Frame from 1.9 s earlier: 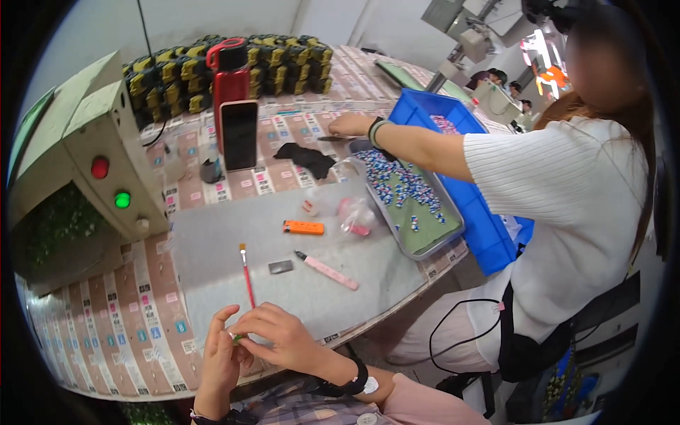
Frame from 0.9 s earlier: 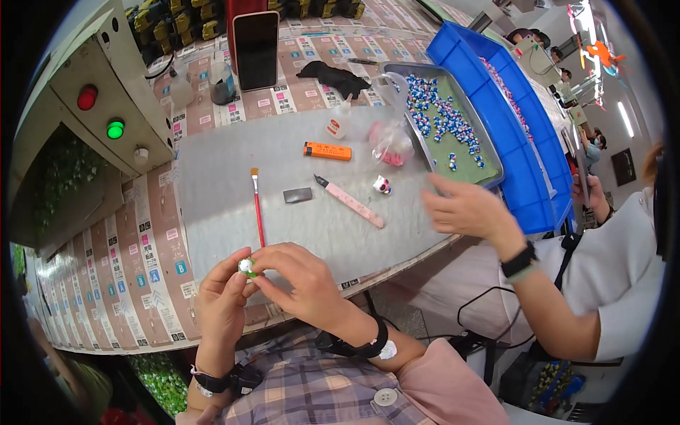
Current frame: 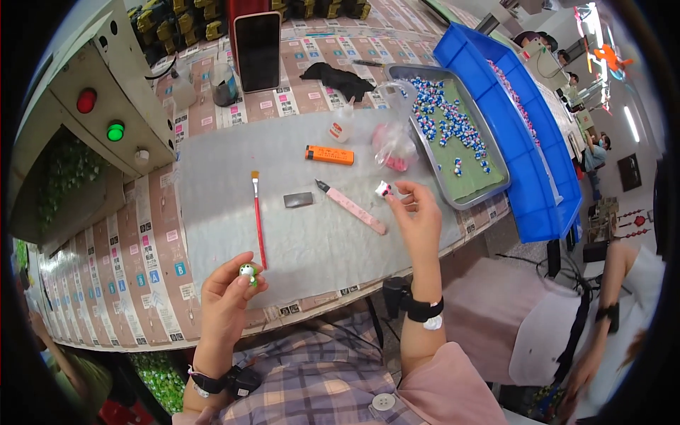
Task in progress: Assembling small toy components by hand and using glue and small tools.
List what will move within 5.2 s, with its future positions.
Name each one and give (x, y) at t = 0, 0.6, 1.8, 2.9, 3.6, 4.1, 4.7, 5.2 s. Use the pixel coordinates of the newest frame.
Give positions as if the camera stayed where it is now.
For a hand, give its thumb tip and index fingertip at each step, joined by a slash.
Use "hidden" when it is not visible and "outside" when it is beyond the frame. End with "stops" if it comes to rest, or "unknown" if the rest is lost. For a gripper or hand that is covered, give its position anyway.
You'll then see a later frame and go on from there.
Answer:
green and white toy figurine: (249, 274) (251, 274) (234, 268) hidden hidden hidden hidden hidden
white and pink toy figurine: (384, 190) (371, 222) (388, 208) stops
clear plastic bag of pink parts: (393, 145) (393, 145) (393, 145) (229, 224) (223, 230) (227, 221) (224, 223) (222, 231)
left hand: (244, 276)/(248, 253) (247, 278)/(249, 257) (229, 274)/(229, 253) (220, 219)/(219, 218) (210, 225)/(211, 227) (192, 216)/(191, 224) (193, 215)/(191, 223) (105, 173)/(114, 172)
right hand: (388, 200)/(397, 189) (357, 233)/(378, 214) (406, 152)/(420, 133) (227, 207)/(224, 186) (226, 212)/(220, 193) (256, 202)/(252, 190) (245, 209)/(252, 198) (240, 220)/(251, 210)

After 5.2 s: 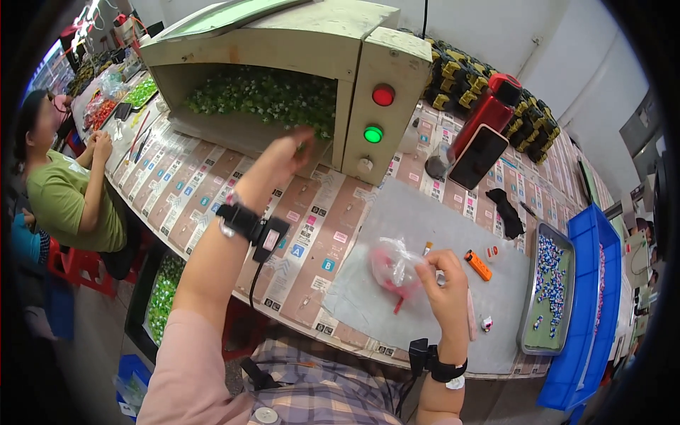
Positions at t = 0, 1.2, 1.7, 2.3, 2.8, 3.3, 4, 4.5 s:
clear plastic bag of pink parts: (395, 266) (398, 270) (390, 272) (394, 271) (390, 268) (394, 270) (378, 267) (378, 267)
small pink plastic part: hidden hidden hidden hidden hidden hidden (431, 330) (506, 349)
left hand: (309, 138)/(312, 143) (376, 239)/(377, 234) (348, 271)/(364, 265) (368, 277)/(384, 269) (367, 281)/(386, 267) (374, 289)/(391, 272) (424, 331)/(430, 324) (475, 332)/(477, 323)
right hand: (418, 269)/(427, 267) (436, 296)/(440, 292) (410, 292)/(421, 259) (423, 287)/(426, 280) (392, 280)/(395, 275) (405, 289)/(409, 284) (427, 334)/(432, 328) (509, 350)/(510, 348)

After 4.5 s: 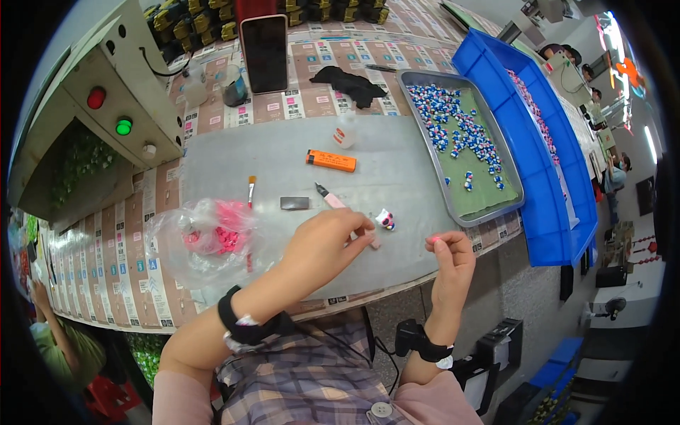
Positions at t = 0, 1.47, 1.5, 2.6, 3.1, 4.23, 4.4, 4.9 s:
white and pink toy figurine: (386, 220) (266, 281) (266, 282) (273, 289) (268, 287) (270, 256) (272, 257) (268, 263)
small pink plastic part: (431, 241) (268, 284) (268, 285) (274, 288) hidden (269, 261) (271, 262) (282, 269)
left hand: (367, 245)/(366, 231) (271, 296)/(269, 267) (270, 295)/(267, 267) (276, 302)/(278, 266) (272, 297)/(273, 267) (276, 266)/(271, 248) (276, 267)/(272, 249) (277, 275)/(270, 254)
right hand: (437, 241)/(437, 237) (281, 284)/(280, 278) (280, 284)/(279, 279) (287, 285)/(288, 283) (286, 285)/(288, 280) (282, 262)/(278, 252) (282, 265)/(279, 253) (293, 267)/(288, 259)

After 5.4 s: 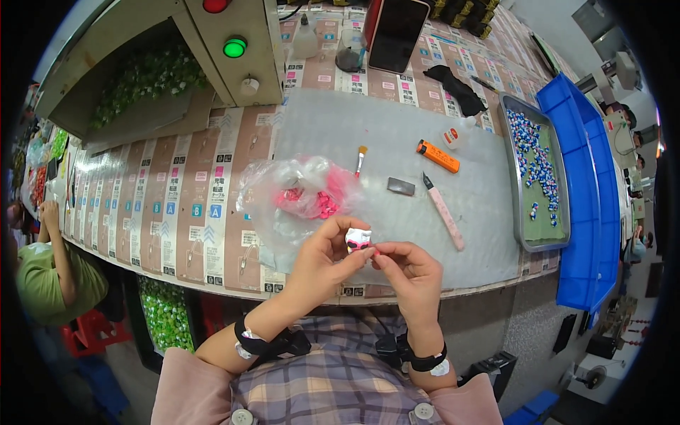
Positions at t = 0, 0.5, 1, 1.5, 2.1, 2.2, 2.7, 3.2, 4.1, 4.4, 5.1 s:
white and pink toy figurine: (358, 239) (353, 238) (369, 258) (372, 260) (356, 245) (358, 247) (348, 250) (352, 257) stops
small pink plastic part: (379, 253) (374, 256) (378, 260) (382, 257) (406, 226) stops
translucent glue squeeze bottle: (455, 134) (455, 134) (455, 134) (455, 134) (455, 134) (455, 134) (496, 183) (461, 283) (436, 294) stops
left hand: (370, 252)/(364, 227) (366, 253)/(362, 227) (373, 273)/(377, 238) (373, 272)/(381, 238) (363, 259)/(364, 231) (363, 261)/(365, 233) (352, 268)/(358, 230) (355, 273)/(361, 238) stops
right hand: (379, 256)/(378, 247) (379, 259)/(384, 255) (381, 265)/(387, 257) (388, 262)/(392, 254) (473, 170)/(487, 158) (469, 147)/(484, 136) (491, 184)/(488, 167) (462, 313)/(475, 266) (421, 315)/(450, 278) (424, 316)/(453, 279) (415, 315)/(450, 279)

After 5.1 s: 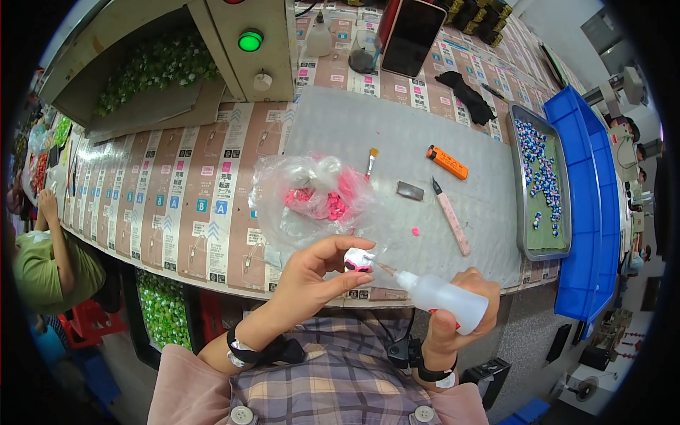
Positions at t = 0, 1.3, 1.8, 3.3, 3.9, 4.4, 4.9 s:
white and pink toy figurine: (359, 260) (353, 247) (359, 250) (370, 257) (369, 256) (375, 250) (381, 264)
small pink plastic part: (415, 232) (415, 232) (412, 231) (376, 261) (378, 255) (383, 248) (387, 267)
translucent glue squeeze bottle: (446, 301) (470, 149) stops
left hand: (365, 278)/(370, 245) (357, 264)/(363, 230) (364, 266)/(370, 233) (370, 273)/(377, 237) (369, 271)/(376, 235) (369, 262)/(380, 228) (372, 276)/(388, 244)
right hand: (423, 321)/(457, 287) (444, 221)/(449, 217) (414, 238)/(420, 239) (389, 267)/(391, 256) (388, 264)/(390, 251) (385, 269)/(389, 245) (385, 270)/(376, 241)

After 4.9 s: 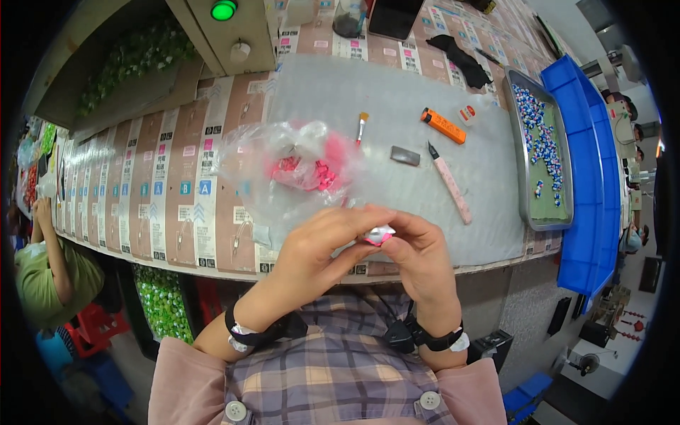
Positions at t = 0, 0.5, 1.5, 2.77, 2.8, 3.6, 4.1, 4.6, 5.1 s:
white and pink toy figurine: (379, 235) (383, 246) (388, 251) hidden hidden (390, 251) (368, 259) (357, 249) (378, 242)
small pink plastic part: (386, 237) (390, 245) (393, 252) hidden hidden hidden hidden hidden (388, 242)
left hand: (369, 248)/(386, 211) (367, 246)/(394, 224) (376, 260)/(394, 230) (393, 262)/(406, 241) (393, 260)/(404, 238) (377, 269)/(402, 237) (359, 268)/(382, 241) (355, 264)/(366, 231) (375, 261)/(385, 227)
right hand: (383, 241)/(372, 209) (383, 248)/(373, 216) (393, 258)/(377, 225) (405, 227)/(388, 216) (404, 227)/(387, 215) (393, 251)/(379, 227) (372, 259)/(352, 242) (366, 250)/(348, 234) (391, 236)/(365, 226)

